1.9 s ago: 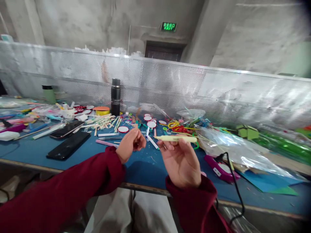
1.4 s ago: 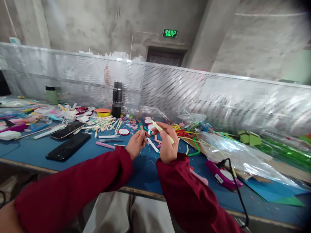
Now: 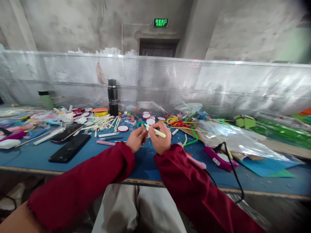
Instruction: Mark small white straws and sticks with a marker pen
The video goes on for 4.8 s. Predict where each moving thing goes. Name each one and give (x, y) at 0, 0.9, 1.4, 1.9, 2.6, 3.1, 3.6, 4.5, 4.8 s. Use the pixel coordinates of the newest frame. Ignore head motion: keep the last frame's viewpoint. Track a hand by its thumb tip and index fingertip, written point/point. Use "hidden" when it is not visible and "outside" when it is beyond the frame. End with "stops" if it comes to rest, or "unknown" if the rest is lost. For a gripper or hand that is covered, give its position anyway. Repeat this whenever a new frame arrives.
pale yellow marker pen: (156, 131) (154, 133) (157, 132) (155, 134) (152, 134) (155, 131) (152, 132) (184, 111) (165, 122)
left hand: (149, 128)/(146, 136) (149, 129)/(146, 137) (149, 129)/(145, 136) (148, 128)/(145, 133) (149, 128)/(145, 135) (150, 128)/(146, 135) (149, 128)/(145, 134) (140, 121)/(140, 129) (138, 120)/(138, 127)
right hand: (151, 127)/(152, 130) (149, 128)/(151, 132) (151, 128)/(152, 131) (150, 129)/(151, 133) (147, 129)/(148, 133) (150, 128)/(151, 131) (149, 128)/(150, 132) (182, 114)/(178, 105) (170, 121)/(162, 118)

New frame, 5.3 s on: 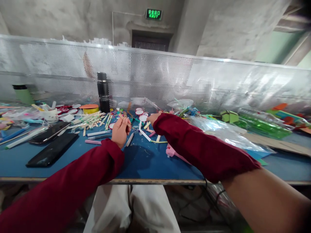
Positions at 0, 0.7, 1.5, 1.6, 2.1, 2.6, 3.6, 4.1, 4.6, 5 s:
light grey marker pen: (130, 140) (141, 138) (153, 136) (153, 136) (153, 135) (152, 136) (151, 137) stops
left hand: (128, 116)/(129, 124) (124, 112)/(125, 120) (145, 132)/(141, 139) stops
right hand: (147, 121)/(148, 122) (139, 125)/(138, 127) (146, 131)/(147, 133) (146, 131)/(147, 133) (148, 130)/(148, 133) (147, 131)/(148, 133) (146, 131)/(146, 135) stops

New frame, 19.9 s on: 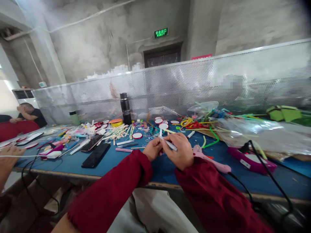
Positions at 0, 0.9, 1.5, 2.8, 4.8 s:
light grey marker pen: (169, 144) (174, 144) (179, 134) (169, 143) hidden
left hand: (169, 141)/(164, 145) (164, 137)/(164, 144) (165, 137)/(163, 143) (165, 139)/(164, 144) (163, 136)/(163, 142)
right hand: (163, 140)/(164, 142) (165, 137)/(162, 136) (167, 140)/(175, 130) (160, 144)/(159, 140) unknown

